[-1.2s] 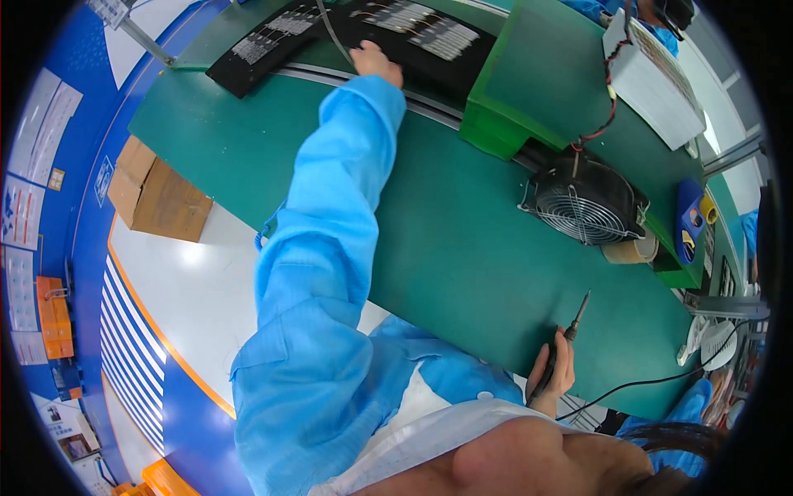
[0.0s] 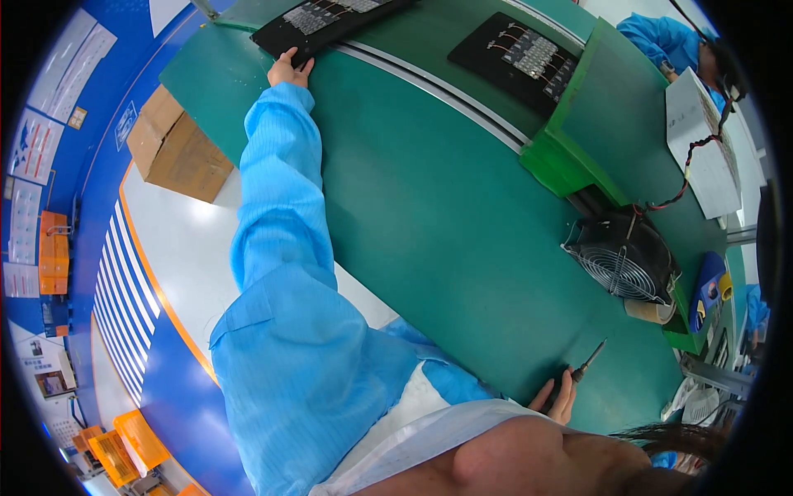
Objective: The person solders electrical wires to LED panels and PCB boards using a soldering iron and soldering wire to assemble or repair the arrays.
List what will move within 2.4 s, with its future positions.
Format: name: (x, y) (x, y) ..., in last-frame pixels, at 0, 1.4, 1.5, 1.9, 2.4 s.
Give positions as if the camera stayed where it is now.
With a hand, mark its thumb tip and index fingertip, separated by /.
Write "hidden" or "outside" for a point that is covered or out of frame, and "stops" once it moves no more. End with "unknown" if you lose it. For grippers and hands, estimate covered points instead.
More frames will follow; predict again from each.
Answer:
soldering iron: (572, 378) (566, 378) (565, 377) (543, 376) (540, 365)
black tray of LED panels: (328, 17) (456, 264) (456, 264) (388, 196) (433, 218)
left hand: (283, 53)/(295, 47) (427, 336)/(449, 308) (366, 224)/(385, 199) (330, 112)/(329, 99) (338, 152)/(336, 137)
right hand: (555, 385)/(570, 371) (549, 377)/(565, 369) (547, 376)/(563, 368) (518, 382)/(545, 374) (509, 373)/(546, 363)

